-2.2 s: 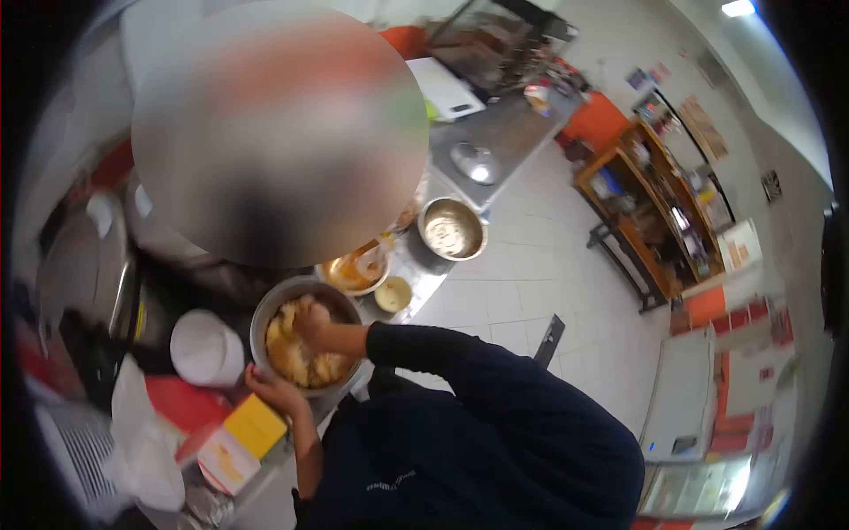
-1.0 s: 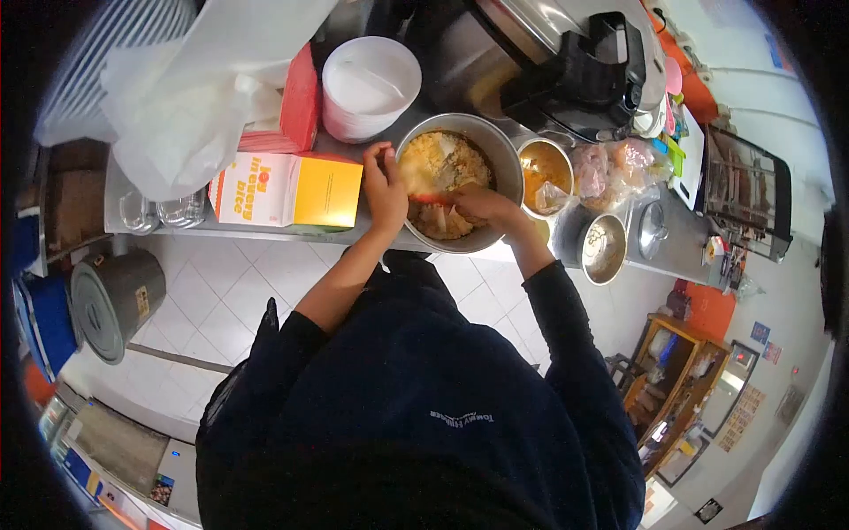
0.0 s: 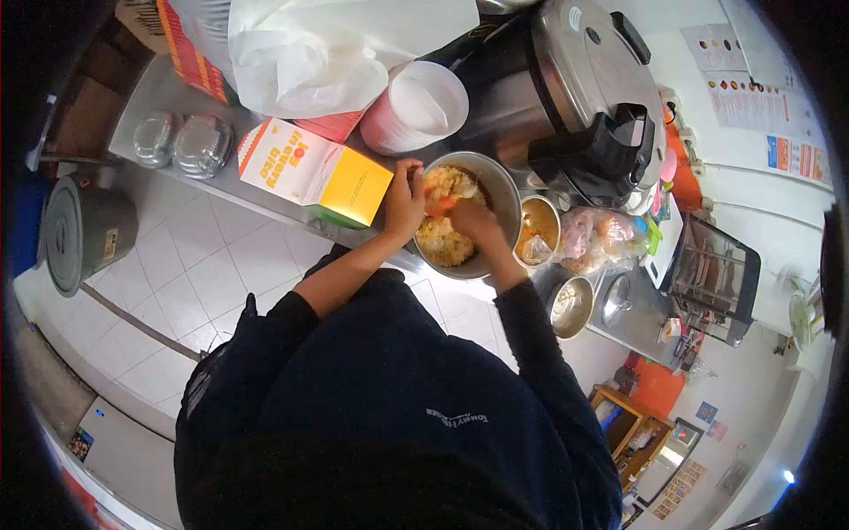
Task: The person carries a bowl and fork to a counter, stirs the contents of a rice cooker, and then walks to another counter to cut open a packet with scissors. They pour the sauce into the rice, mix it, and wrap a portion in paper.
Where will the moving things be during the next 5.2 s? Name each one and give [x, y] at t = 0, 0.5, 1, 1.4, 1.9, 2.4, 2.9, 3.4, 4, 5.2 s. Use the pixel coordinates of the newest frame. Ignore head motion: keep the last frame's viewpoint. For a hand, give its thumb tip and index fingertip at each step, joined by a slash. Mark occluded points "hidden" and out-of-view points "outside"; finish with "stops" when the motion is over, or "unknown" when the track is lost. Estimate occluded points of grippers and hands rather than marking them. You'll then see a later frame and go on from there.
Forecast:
red plastic rice paddle: [440, 205] [467, 189] [457, 193] [485, 208] [439, 227] [471, 189] [463, 189] [457, 183] [467, 186] [472, 193]
right hand: [452, 212]/[456, 209] [484, 210]/[487, 215] [468, 208]/[473, 210] [499, 210]/[500, 214] [458, 235]/[462, 241] [473, 216]/[471, 221] [471, 207]/[472, 207] [452, 197]/[458, 198] [481, 203]/[482, 207] [482, 213]/[482, 214]

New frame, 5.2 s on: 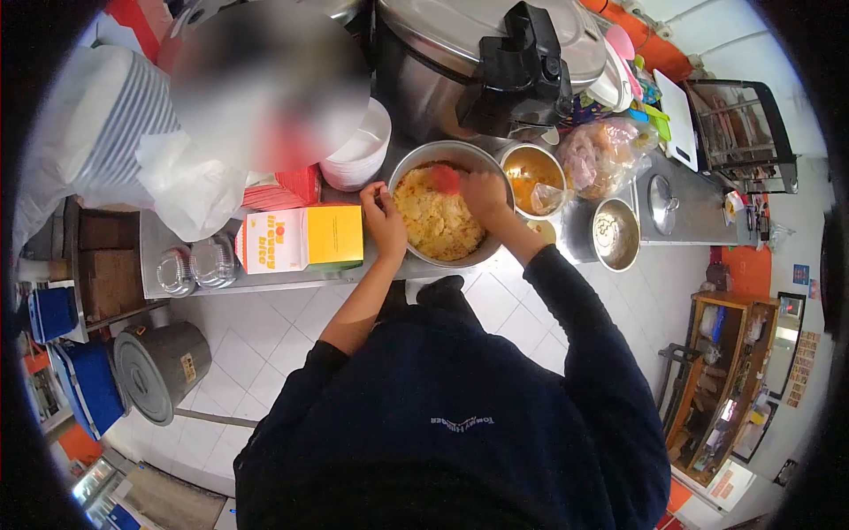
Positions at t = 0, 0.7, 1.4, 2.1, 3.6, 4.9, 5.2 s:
red plastic rice paddle: [446, 180] [442, 190] [427, 182] [408, 217] [412, 215] [445, 171] [420, 215]
right hand: [465, 193]/[467, 194] [465, 206]/[467, 211] [437, 197]/[443, 192] [423, 226]/[429, 220] [426, 221]/[430, 222] [462, 189]/[466, 199] [437, 217]/[441, 215]

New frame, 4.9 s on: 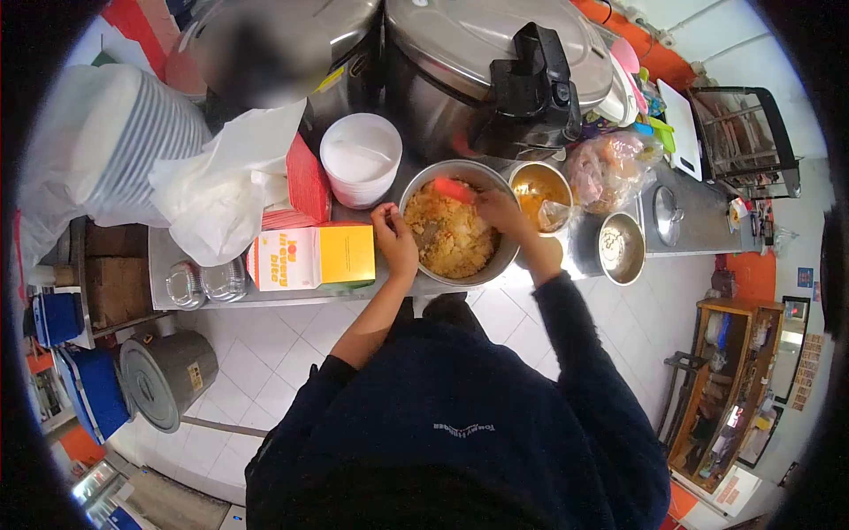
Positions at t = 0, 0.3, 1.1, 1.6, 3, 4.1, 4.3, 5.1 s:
red plastic rice paddle: [454, 189] [429, 233] [454, 215] stops
white wrapping paper sheet: hidden hidden hidden hidden [579, 417] [695, 251] [678, 214] [661, 210]
left hand: [396, 209]/[393, 206] [395, 210]/[393, 207] [325, 301]/[332, 299] [289, 315]/[324, 318] [601, 393]/[602, 401] [705, 237]/[698, 233] [713, 205]/[712, 199] [656, 223]/[655, 221]
right hand: [471, 207]/[475, 217] [447, 235]/[450, 233] [498, 290]/[486, 287] [538, 290]/[506, 275] [648, 393]/[644, 392] [716, 261]/[717, 256] [676, 233]/[683, 221] [686, 225]/[689, 213]

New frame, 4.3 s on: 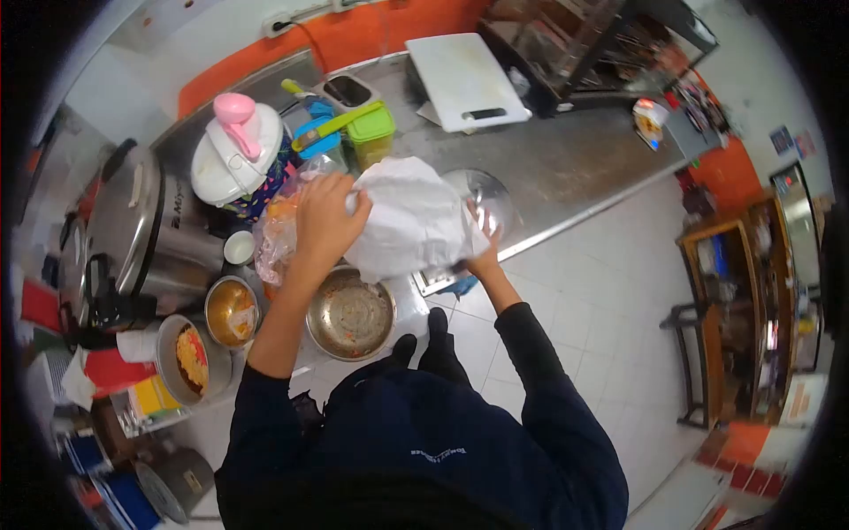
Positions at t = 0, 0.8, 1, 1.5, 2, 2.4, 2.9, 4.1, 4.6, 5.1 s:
red plastic rice paddle: [198, 347] [198, 347] [198, 347] [198, 347] [198, 347] [198, 347] [198, 347] [191, 335] [193, 361] [203, 377]
white wrapping paper sheet: [411, 220] [424, 218] [418, 243] [409, 247] [409, 242] [418, 247] [379, 260] stops
round metal lid: [480, 207] [480, 207] [480, 207] [506, 174] [467, 183] [456, 174] [442, 182] stops
small cream bowl: [260, 357] [260, 357] [260, 357] [260, 357] [260, 357] [260, 357] [259, 359] [182, 389] [172, 375] [169, 374]
left hand: [363, 198]/[356, 190] [413, 243]/[415, 239] [400, 257]/[399, 248] [442, 269]/[434, 224] [464, 258]/[448, 218] [461, 273]/[439, 246] [222, 395]/[226, 390] [158, 415]/[158, 404] [148, 395]/[149, 388] [146, 387]/[145, 385]
right hand: [462, 234]/[463, 211] [440, 225]/[431, 205] [440, 253]/[431, 218] [506, 166]/[522, 151] [474, 157]/[480, 156] [455, 157]/[469, 145] [231, 360]/[227, 342] [183, 350]/[188, 346] [184, 364]/[189, 361] [190, 378]/[198, 373]

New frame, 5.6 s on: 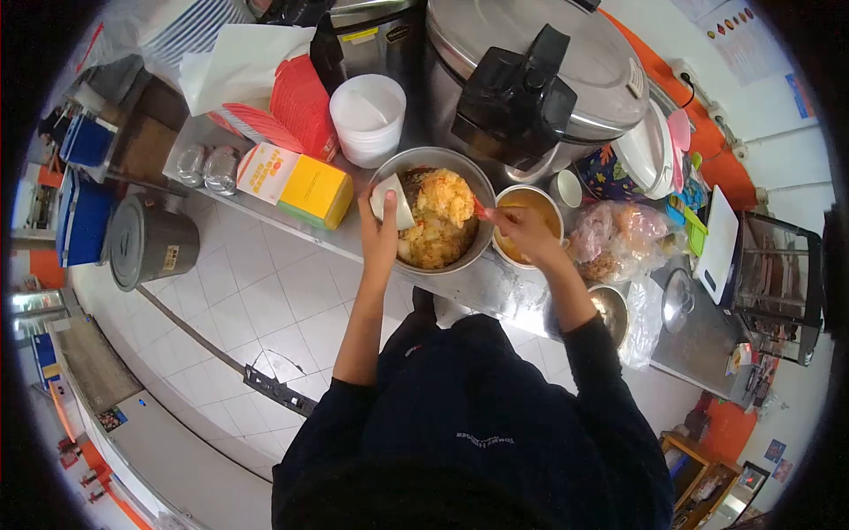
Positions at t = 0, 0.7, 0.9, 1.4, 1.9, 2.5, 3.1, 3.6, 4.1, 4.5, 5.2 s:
red plastic rice paddle: [462, 201] [422, 207] [451, 190] [442, 186] [441, 208] [429, 226] [439, 229] [438, 241] [406, 206] [425, 223] [429, 194]
small cream bowl: [391, 203] [410, 210] [400, 207] [381, 210] [362, 213] [364, 215] [365, 217] [363, 219] [360, 219] [360, 217] [420, 203]
left hand: [391, 194]/[375, 184] [381, 193]/[405, 183] [364, 198]/[387, 184] unknown
right hand: [487, 214]/[484, 218] [453, 232]/[460, 233] [480, 210]/[491, 213] [459, 203]/[461, 207] [453, 219]/[458, 219] [454, 230]/[460, 232] [465, 229]/[471, 225] [459, 239]/[466, 238] [432, 220]/[442, 219] [455, 232]/[460, 232] [460, 231]/[465, 215]

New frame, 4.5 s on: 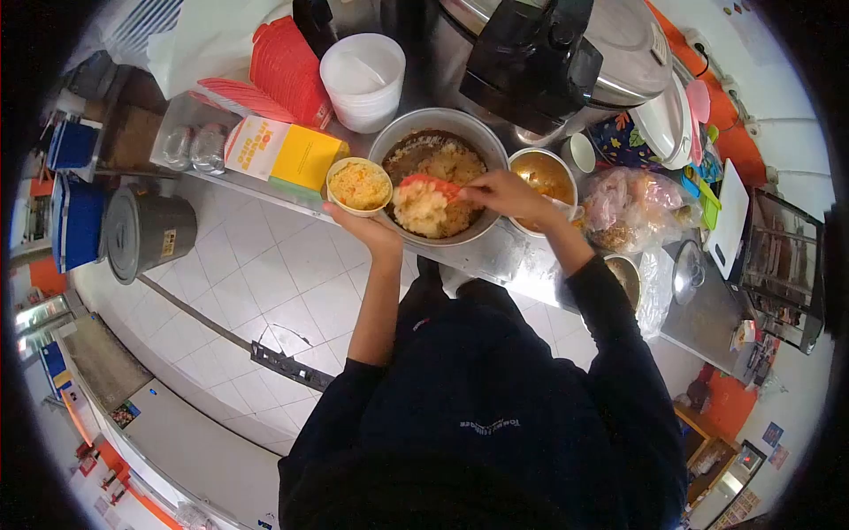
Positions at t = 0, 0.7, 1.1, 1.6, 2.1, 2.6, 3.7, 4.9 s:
red plastic rice paddle: [430, 189] [436, 160] [464, 142] [445, 165] [453, 198] [447, 198] [446, 151] [621, 248]
small cream bowl: [359, 187] [426, 169] [418, 169] [419, 170] [397, 168] [380, 174] [421, 160] [680, 308]
left hand: [322, 208]/[338, 172] [388, 160]/[411, 145] [380, 162]/[409, 145] [387, 157]/[415, 144] [350, 166]/[397, 150] [326, 173]/[375, 151] [380, 151]/[414, 135] [668, 299]/[670, 294]
right hand: [465, 200]/[470, 200] [471, 201]/[476, 183] [493, 194]/[497, 184] [481, 195]/[481, 214] [473, 204]/[486, 204] [485, 199]/[489, 196] [479, 183]/[475, 204] [678, 341]/[677, 295]

